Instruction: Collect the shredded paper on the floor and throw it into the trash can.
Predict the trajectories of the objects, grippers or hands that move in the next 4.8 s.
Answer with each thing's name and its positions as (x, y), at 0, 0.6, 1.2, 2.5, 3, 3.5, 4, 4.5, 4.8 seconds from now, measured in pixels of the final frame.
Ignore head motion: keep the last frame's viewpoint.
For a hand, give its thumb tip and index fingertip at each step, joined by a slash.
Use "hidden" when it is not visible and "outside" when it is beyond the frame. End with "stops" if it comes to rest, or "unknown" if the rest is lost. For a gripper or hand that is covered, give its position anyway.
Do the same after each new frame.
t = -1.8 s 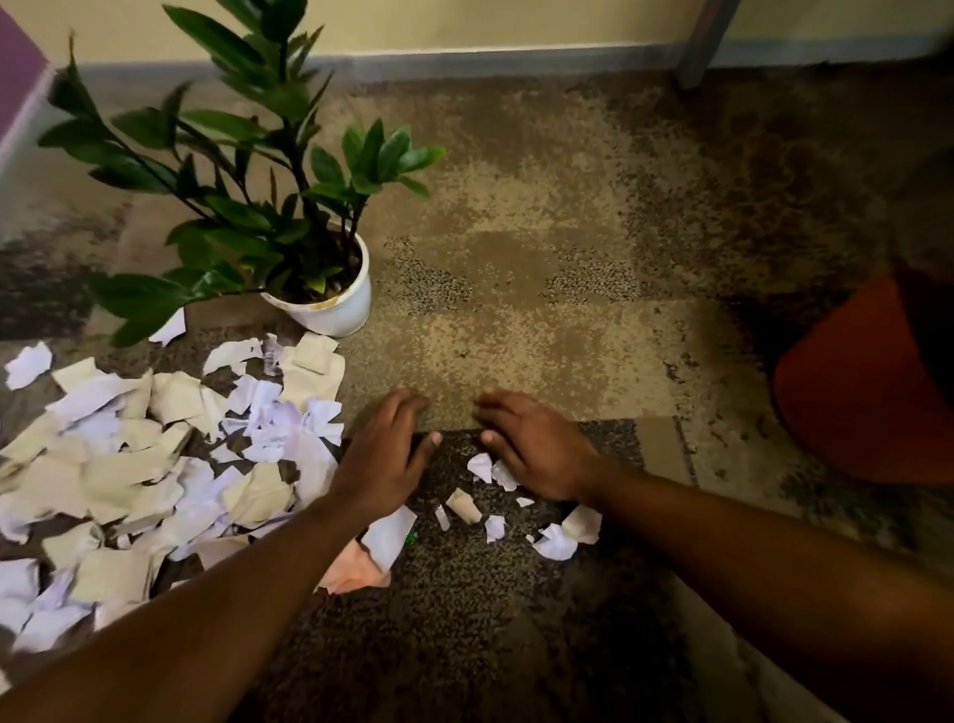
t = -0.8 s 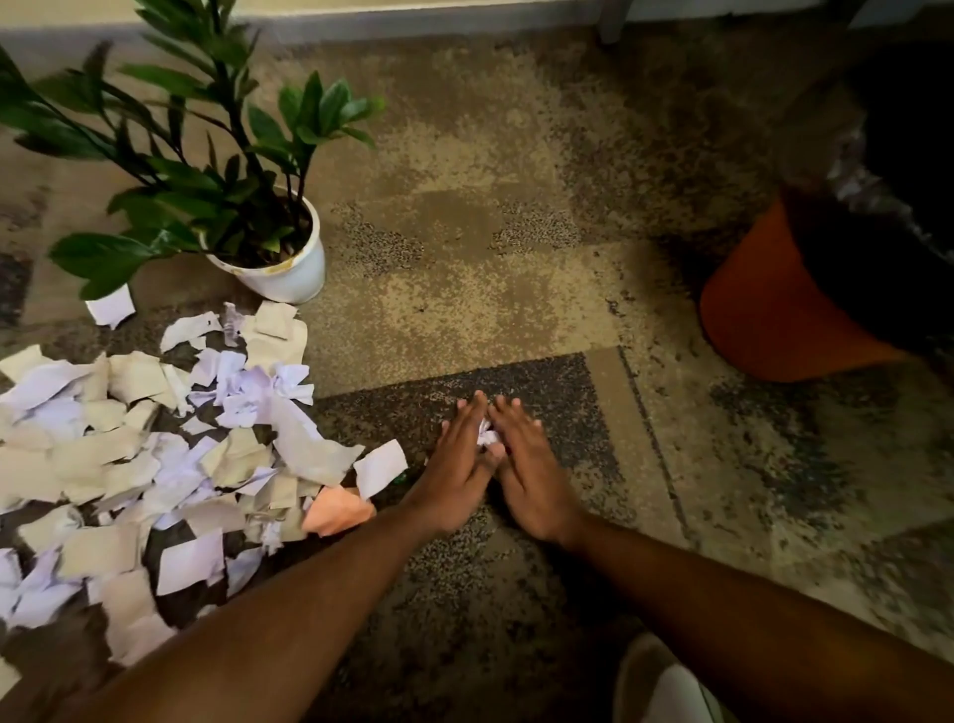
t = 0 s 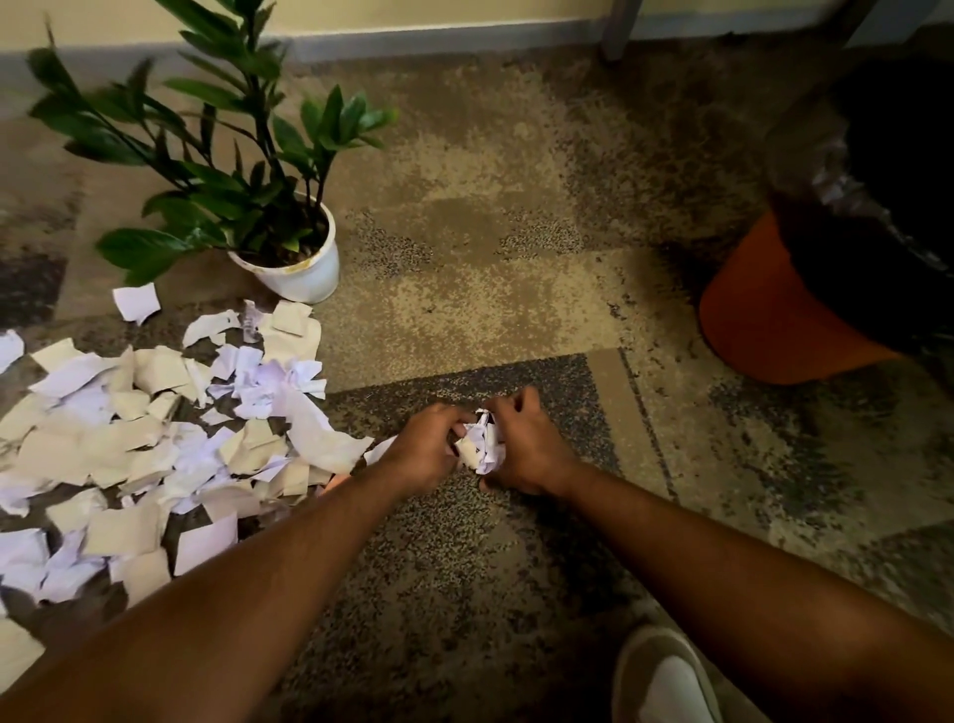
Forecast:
small bunch of paper scraps: (480, 444) (464, 436) (541, 389) (537, 394) (542, 397) (561, 407) (563, 403) (577, 399) (577, 399)
left hand: (448, 458)/(472, 422) (451, 446)/(450, 434) (474, 439)/(477, 393) (488, 442)/(496, 445) (471, 461)/(480, 456) (496, 413)/(504, 405) (517, 414)/(510, 410) (529, 396)/(532, 399) (534, 408)/(530, 408)
right hand: (476, 483)/(490, 411) (462, 451)/(467, 427) (526, 384)/(526, 383) (520, 387)/(520, 386) (526, 389)/(526, 388) (544, 400)/(546, 399) (547, 393)/(547, 393) (563, 389)/(564, 388) (561, 391)/(563, 390)

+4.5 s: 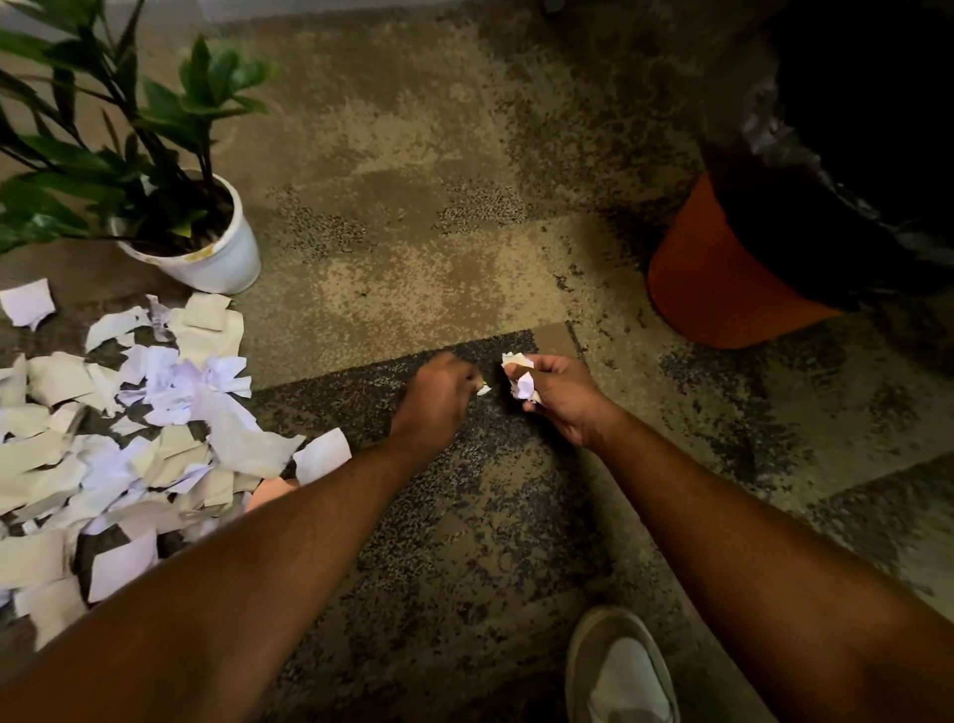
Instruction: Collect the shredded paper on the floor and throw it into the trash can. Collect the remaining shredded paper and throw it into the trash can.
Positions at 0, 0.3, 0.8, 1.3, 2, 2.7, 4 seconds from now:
small bunch of paper scraps: (520, 379) (520, 379) (526, 379) (554, 302) (920, 92) hidden hidden
bunch of torn paper with orange scrap: (188, 471) (188, 471) (188, 471) (188, 471) hidden hidden (172, 500)
left hand: (470, 379)/(474, 383) (477, 391)/(474, 391) (465, 388)/(476, 384) (517, 273)/(524, 274) (881, 82)/(891, 99) outside/(893, 14) (33, 547)/outside
right hand: (505, 369)/(506, 369) (504, 372)/(505, 371) (508, 370)/(508, 368) (538, 298)/(537, 296) (900, 97)/(889, 100) (885, 19)/(893, 39) (212, 454)/(225, 428)

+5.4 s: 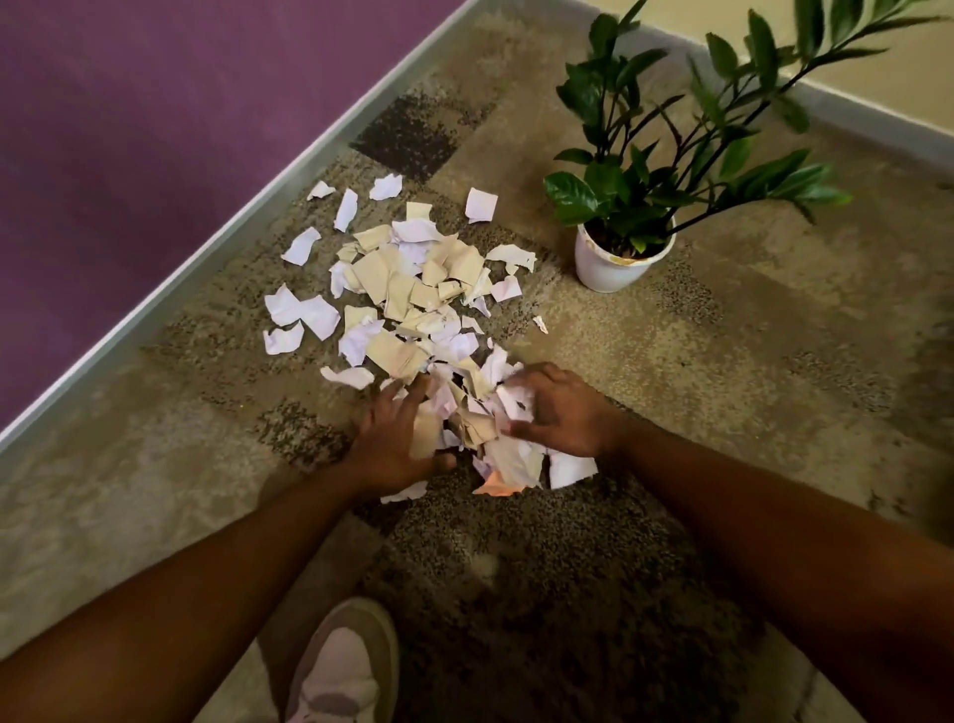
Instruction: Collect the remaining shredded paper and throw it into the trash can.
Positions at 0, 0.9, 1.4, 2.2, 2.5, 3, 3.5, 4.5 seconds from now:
bunch of torn paper with orange scrap: (471, 420) (490, 414) (576, 392) outside outside outside hidden hidden
left hand: (461, 457)/(426, 372) (465, 436)/(477, 417) (559, 403)/(568, 393) outside outside outside outside (481, 458)/(468, 405)
right hand: (501, 425)/(509, 376) (522, 444)/(502, 416) (604, 399)/(596, 377) outside outside outside outside (543, 444)/(559, 414)

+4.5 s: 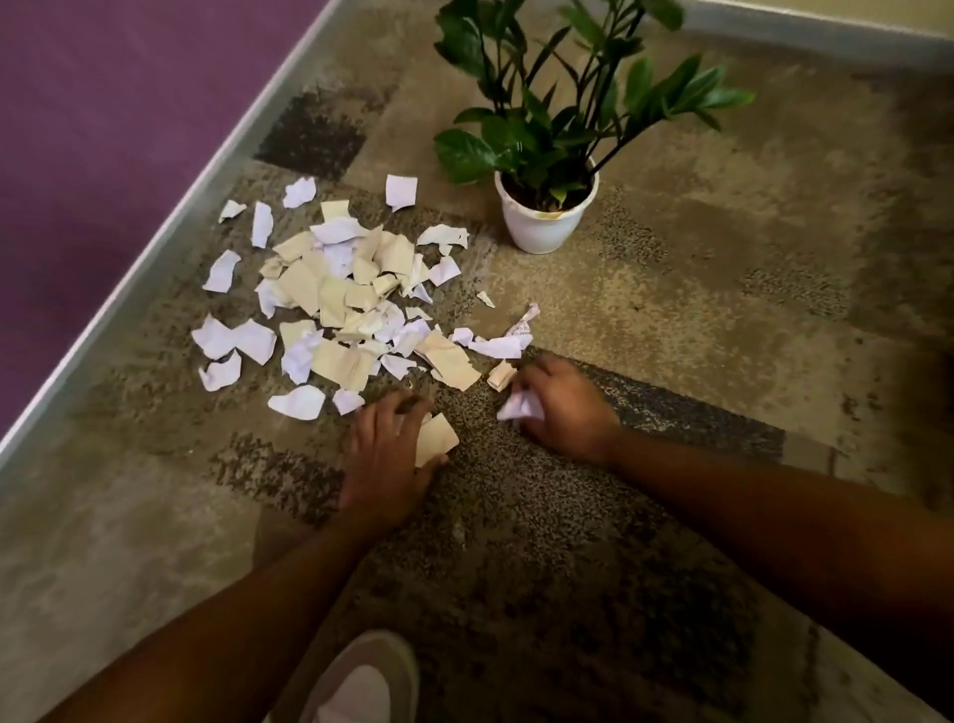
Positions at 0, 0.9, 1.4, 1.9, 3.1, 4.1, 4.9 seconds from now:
large bunch of torn paper: (350, 298) (362, 311) (358, 310) (374, 313) (389, 342) (381, 345) (375, 366)
left hand: (449, 450)/(425, 398) (313, 379)/(277, 369) (231, 351)/(218, 355) (237, 312)/(214, 308) (252, 314)/(229, 296) (251, 307)/(224, 296) (241, 315)/(220, 296)
right hand: (508, 421)/(518, 387) (464, 333)/(495, 294) (411, 342)/(421, 308) (407, 250)/(425, 237) (342, 197)/(375, 180) (236, 196)/(268, 180) (201, 253)/(214, 225)

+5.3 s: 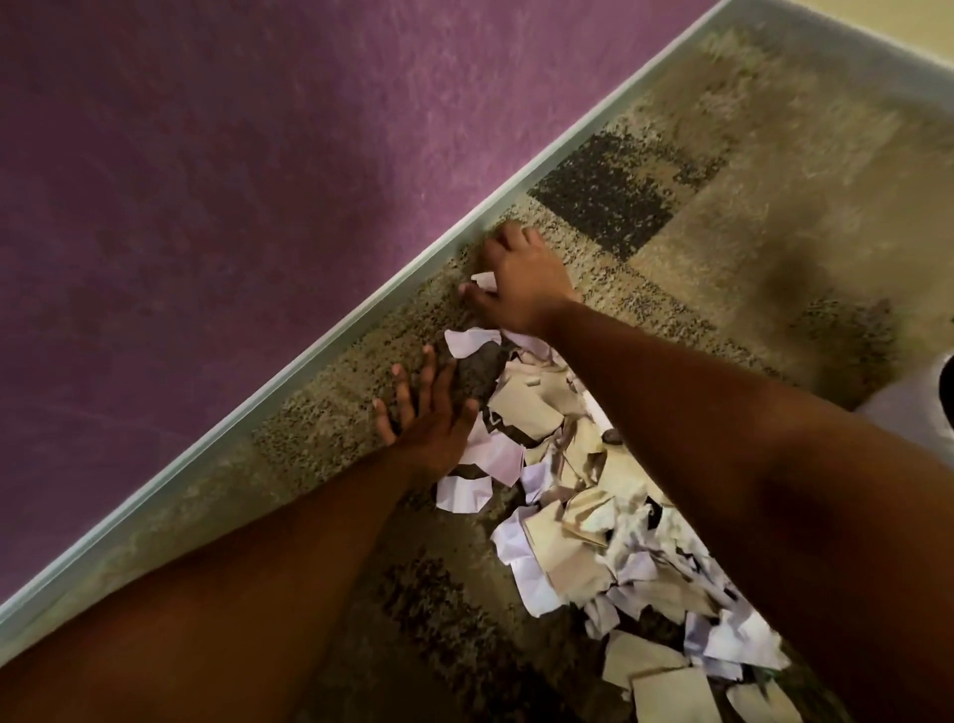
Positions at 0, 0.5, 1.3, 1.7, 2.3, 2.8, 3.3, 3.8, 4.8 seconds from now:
large bunch of torn paper: (574, 484) (575, 496) (587, 523) (604, 534) (631, 568) (647, 596) (675, 642) (703, 649) hidden
left hand: (476, 399)/(453, 357) (473, 392)/(445, 354) (482, 394)/(452, 356) (517, 429)/(504, 384) (583, 441)/(547, 393) (647, 503)/(623, 458) (652, 719)/(674, 549) (697, 674)/(731, 654) unknown
right hand: (463, 288)/(483, 260) (476, 387)/(467, 358) (529, 457)/(527, 407) (639, 423)/(645, 388) (706, 486)/(709, 455) (782, 573)/(757, 519) outside/(748, 613) (741, 703)/(728, 652) unknown

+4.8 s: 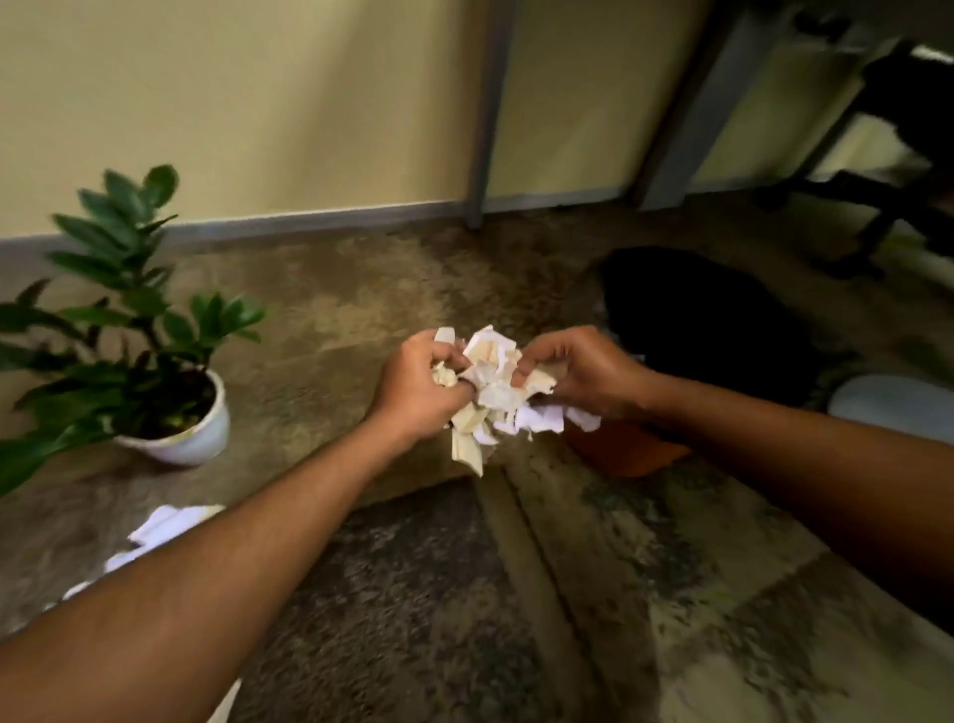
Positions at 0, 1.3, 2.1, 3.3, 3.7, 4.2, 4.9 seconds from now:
large bunch of torn paper: (495, 394) (681, 368) hidden hidden hidden hidden hidden
bunch of white and beige paper scraps: hidden hidden (125, 703) outside outside outside outside
left hand: (469, 392)/(470, 377) (651, 292)/(679, 289) (172, 588)/(191, 557) outside outside outside outside
right hand: (528, 408)/(515, 386) (671, 312)/(657, 314) (294, 560)/(283, 531) (6, 686)/(5, 657) (79, 654)/(73, 644) outside/(84, 718) outside

